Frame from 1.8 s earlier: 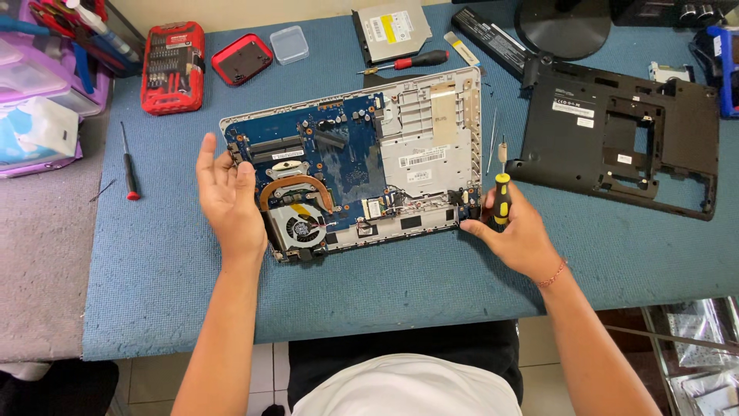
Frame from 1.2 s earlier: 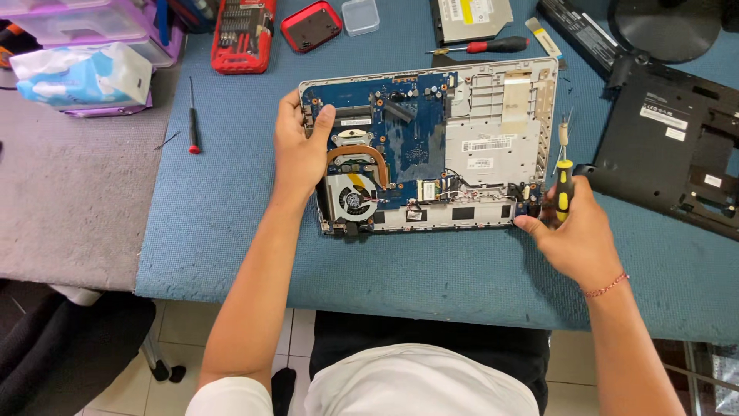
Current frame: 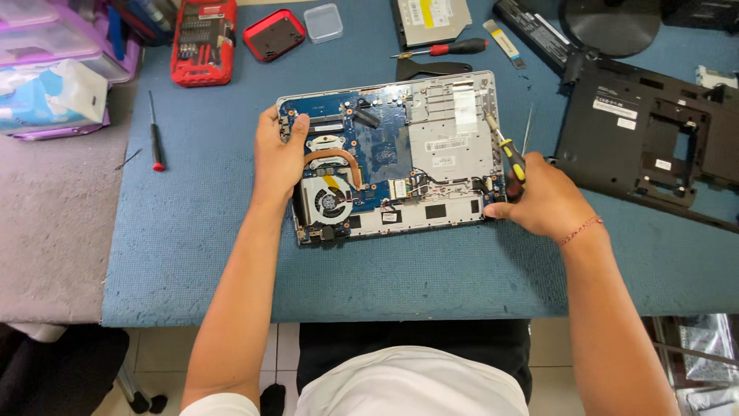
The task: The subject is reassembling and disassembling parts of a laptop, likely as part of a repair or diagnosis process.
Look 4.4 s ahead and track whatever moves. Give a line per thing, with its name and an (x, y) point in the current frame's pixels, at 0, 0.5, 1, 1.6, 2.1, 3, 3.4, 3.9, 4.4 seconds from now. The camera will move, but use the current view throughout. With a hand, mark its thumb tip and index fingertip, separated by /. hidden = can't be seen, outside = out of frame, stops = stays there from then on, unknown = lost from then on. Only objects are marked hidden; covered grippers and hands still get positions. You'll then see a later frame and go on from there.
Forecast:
open laptop with exposed motherboard: (390, 157) (392, 157) (396, 165) (398, 168) (408, 168) (402, 164) (412, 155) (403, 164) (401, 165)
yellow and black screwdriver: (509, 153) (516, 153) (512, 151) (507, 154) (514, 148) (525, 177) (525, 177) (531, 163) (608, 182)
metal tweezers: (528, 127) (528, 127) (528, 127) (528, 127) (528, 127) (547, 114) (562, 104) (568, 106) (568, 106)
left hand: (302, 116)/(287, 105) (303, 115)/(289, 107) (313, 126)/(293, 122) (316, 129)/(290, 116) (370, 131)/(350, 97) (376, 136)/(367, 105) (464, 212)/(466, 184) (488, 250)/(493, 208) (483, 230)/(487, 202)
right hand: (488, 215)/(517, 185) (489, 219)/(522, 189) (489, 216)/(529, 180) (487, 214)/(521, 184) (515, 147)/(520, 154) (512, 112)/(511, 98) (550, 90)/(552, 95) (538, 157)/(525, 161) (588, 178)/(603, 162)

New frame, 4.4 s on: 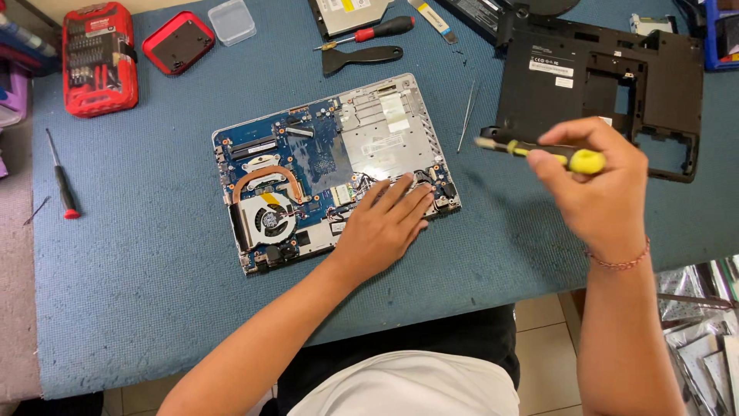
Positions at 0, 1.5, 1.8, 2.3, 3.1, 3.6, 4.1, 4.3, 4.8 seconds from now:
yellow and black screwdriver: (552, 156) (472, 157) (473, 153) (474, 145) (475, 144) (502, 146) (483, 140) (481, 143) (476, 145)
left hand: (434, 227)/(433, 197) (441, 177)/(436, 170) (498, 160)/(500, 152) (466, 140)/(503, 114) (467, 143)/(513, 109) (438, 205)/(439, 143) (437, 197)/(438, 146) stops
right hand: (528, 160)/(541, 140) (442, 163)/(468, 154) (456, 152)/(471, 148) (453, 155)/(475, 152) (459, 161)/(474, 151) (500, 140)/(498, 135) (460, 146)/(478, 127) (457, 148)/(474, 130) (450, 154)/(467, 135)

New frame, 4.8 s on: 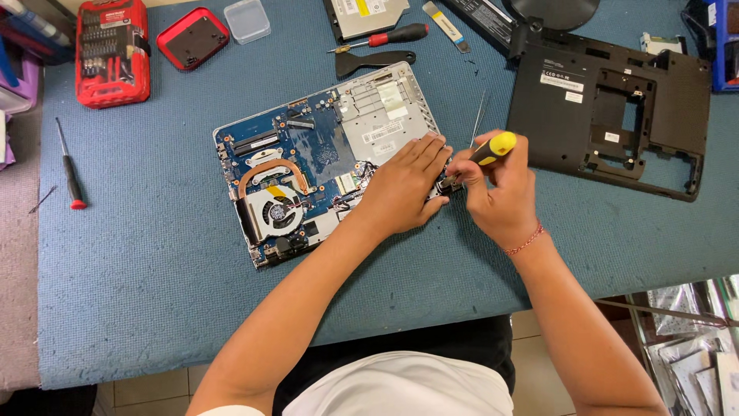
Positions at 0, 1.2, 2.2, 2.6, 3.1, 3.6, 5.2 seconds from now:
yellow and black screwdriver: (486, 153) (488, 155) (486, 155) (486, 153) (477, 153) (468, 154) (501, 32)
left hand: (447, 205)/(448, 151) (499, 172)/(503, 144) (496, 168)/(496, 150) (497, 165)/(493, 153) (478, 157)/(488, 153) (464, 160)/(502, 141) unknown
right hand: (462, 160)/(480, 142) (484, 180)/(483, 153) (485, 183)/(482, 151) (484, 181)/(478, 151) (461, 179)/(468, 152) (452, 179)/(464, 169) (492, 39)/(491, 20)

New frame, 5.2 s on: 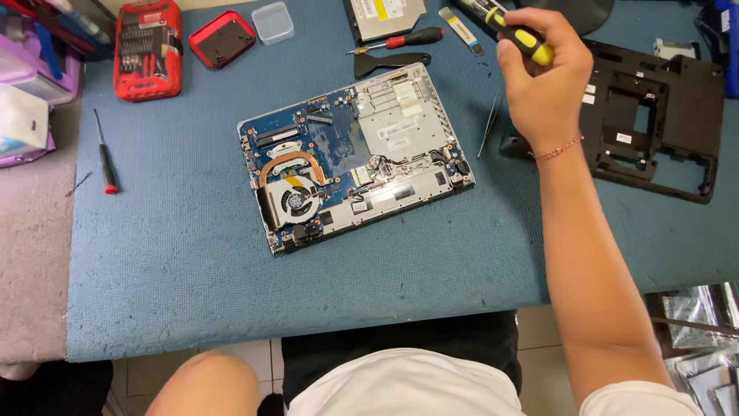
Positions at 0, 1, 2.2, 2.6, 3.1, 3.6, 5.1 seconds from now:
open laptop with exposed motherboard: (356, 157) (357, 159) (360, 191) (369, 200) (357, 184) stops
yellow and black screwdriver: (515, 34) (446, 93) stops
black laptop bottom cover: (624, 120) (624, 120) (624, 120) (624, 120) (624, 120) (624, 120) (607, 62)
right hand: (506, 41)/(505, 23) (461, 134)/(488, 175) (455, 95)/(437, 83) (365, 93)/(342, 61) (281, 122)/(278, 121) (275, 123)/(272, 137) (719, 130)/outside

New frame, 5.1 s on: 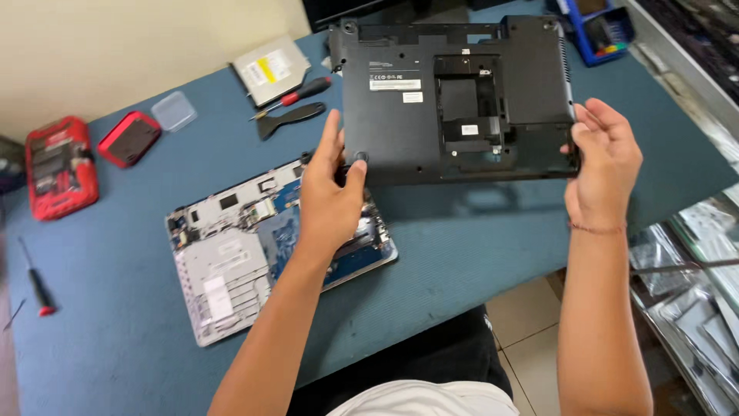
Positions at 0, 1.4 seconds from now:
black laptop bottom cover: (455, 102) (239, 280)
left hand: (355, 163)/(331, 112) (197, 373)/(157, 360)
right hand: (575, 127)/(591, 106) (368, 267)/(371, 221)

